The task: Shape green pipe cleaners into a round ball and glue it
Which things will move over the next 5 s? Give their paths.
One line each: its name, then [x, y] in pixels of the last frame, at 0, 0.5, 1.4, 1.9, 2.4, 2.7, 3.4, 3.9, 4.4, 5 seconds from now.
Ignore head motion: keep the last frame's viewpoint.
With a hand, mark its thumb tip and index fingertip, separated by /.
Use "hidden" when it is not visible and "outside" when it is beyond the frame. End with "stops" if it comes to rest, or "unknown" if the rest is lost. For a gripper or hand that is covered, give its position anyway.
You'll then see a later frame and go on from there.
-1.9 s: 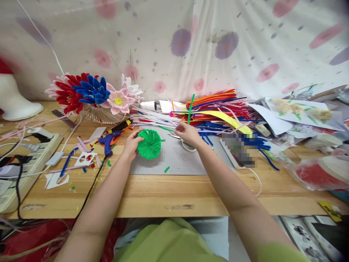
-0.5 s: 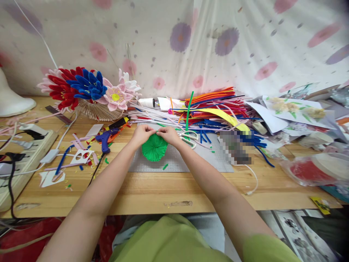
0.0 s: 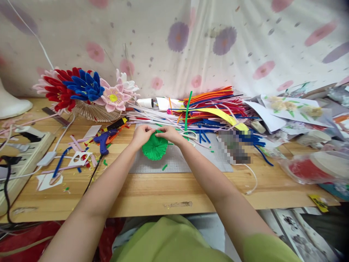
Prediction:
green pipe cleaner round piece with stems: [155, 146] [155, 143] [151, 126] [152, 123] [147, 122] [143, 122] [146, 124] [145, 126] [154, 129] [159, 131]
left hand: [156, 129]/[153, 132] [157, 140]/[155, 136] [158, 132]/[161, 135] [156, 130]/[158, 133] [152, 129]/[151, 129] [148, 128]/[148, 128] [150, 131]/[150, 131] [149, 132]/[149, 133] [149, 139]/[147, 142] [155, 137]/[154, 139]
right hand: [156, 135]/[154, 134] [157, 134]/[157, 130] [159, 135]/[159, 137] [154, 136]/[156, 139] [154, 138]/[151, 139] [154, 137]/[151, 135] [150, 142]/[156, 144] [150, 148]/[153, 150] [166, 125]/[164, 125] [154, 124]/[161, 128]

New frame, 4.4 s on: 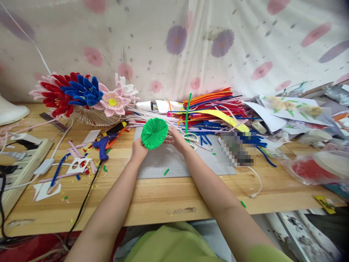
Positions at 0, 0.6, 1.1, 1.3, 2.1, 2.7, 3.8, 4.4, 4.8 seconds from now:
green pipe cleaner round piece with stems: [154, 133] [159, 135] [158, 134] [157, 134] [159, 140] [153, 140] [156, 145] [160, 145] [161, 155]
left hand: [150, 143]/[148, 146] [156, 141]/[155, 143] stops
right hand: [167, 128]/[164, 129] [155, 128]/[162, 132] [159, 126]/[165, 131] [159, 126]/[163, 132] [159, 134]/[159, 132] [156, 134]/[155, 131] [157, 140]/[158, 140] [164, 142]/[159, 135] [168, 160]/[160, 144]

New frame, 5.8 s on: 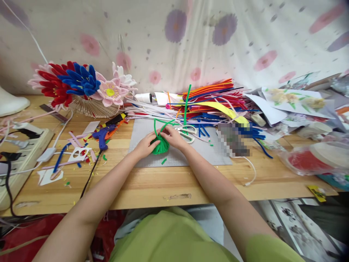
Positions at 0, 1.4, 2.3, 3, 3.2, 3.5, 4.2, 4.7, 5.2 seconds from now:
green pipe cleaner round piece with stems: [160, 145] [158, 147] [159, 146] [157, 145] [155, 144] [153, 144] [153, 142] [149, 142] [153, 142]
left hand: [159, 140]/[162, 133] [159, 138]/[159, 139] [159, 139]/[159, 139] [157, 135]/[156, 138] [156, 135]/[154, 137] [157, 134]/[153, 136] [152, 131]/[150, 134] [151, 131]/[150, 132] [152, 138]/[152, 130]
right hand: [160, 134]/[161, 134] [158, 142]/[157, 136] [154, 128]/[158, 130] [153, 139]/[154, 131] [153, 148]/[153, 131] [152, 148]/[153, 130] [154, 138]/[156, 135] [154, 140]/[152, 135] [151, 131]/[151, 131]

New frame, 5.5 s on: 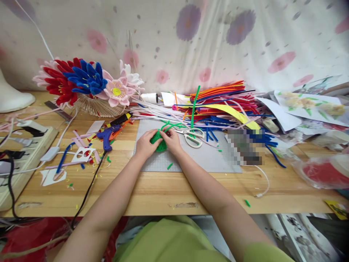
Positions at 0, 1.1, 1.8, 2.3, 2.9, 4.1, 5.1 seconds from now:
green pipe cleaner round piece with stems: [159, 141] hidden [170, 127] [166, 129] [158, 127] [158, 111] [156, 116]
left hand: [160, 138]/[159, 131] [148, 133]/[148, 122] [169, 138]/[168, 131] [163, 136]/[163, 137] [157, 132]/[155, 131] [153, 124]/[150, 119] [164, 124]/[162, 126]

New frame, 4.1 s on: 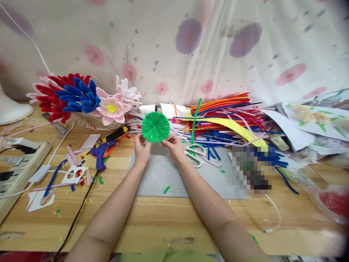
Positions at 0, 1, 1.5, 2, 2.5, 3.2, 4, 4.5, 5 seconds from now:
green pipe cleaner round piece with stems: [156, 127] [154, 132] [155, 132] [155, 132] [155, 133] [156, 136] [157, 140] [162, 141] [162, 142]
left hand: [151, 141]/[148, 135] [162, 142]/[161, 143] [161, 145]/[160, 146] [163, 146]/[162, 144] [161, 148]/[156, 151] [161, 144]/[157, 142] [156, 141]/[153, 141] [159, 142]/[157, 147] [160, 142]/[158, 146]

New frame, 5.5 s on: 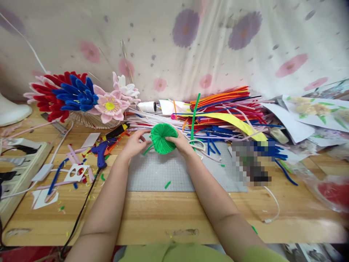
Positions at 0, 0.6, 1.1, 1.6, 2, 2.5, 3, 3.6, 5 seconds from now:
green pipe cleaner round piece with stems: [164, 138] [164, 131] [158, 128] [147, 124] [143, 127] [146, 125] [164, 131] [163, 134] [166, 130]
left hand: [148, 143]/[151, 132] [162, 139]/[160, 140] [160, 138]/[157, 139] [153, 133]/[151, 140] [150, 131]/[151, 132] [152, 132]/[151, 134] [163, 140]/[163, 146] [163, 141]/[157, 142] [163, 138]/[161, 145]
right hand: [166, 138]/[168, 131] [170, 131]/[170, 126] [175, 122]/[169, 125] [154, 144]/[154, 144] [155, 147]/[157, 151] [154, 149]/[158, 153] [162, 137]/[163, 132] [164, 137]/[163, 132] [164, 138]/[172, 127]

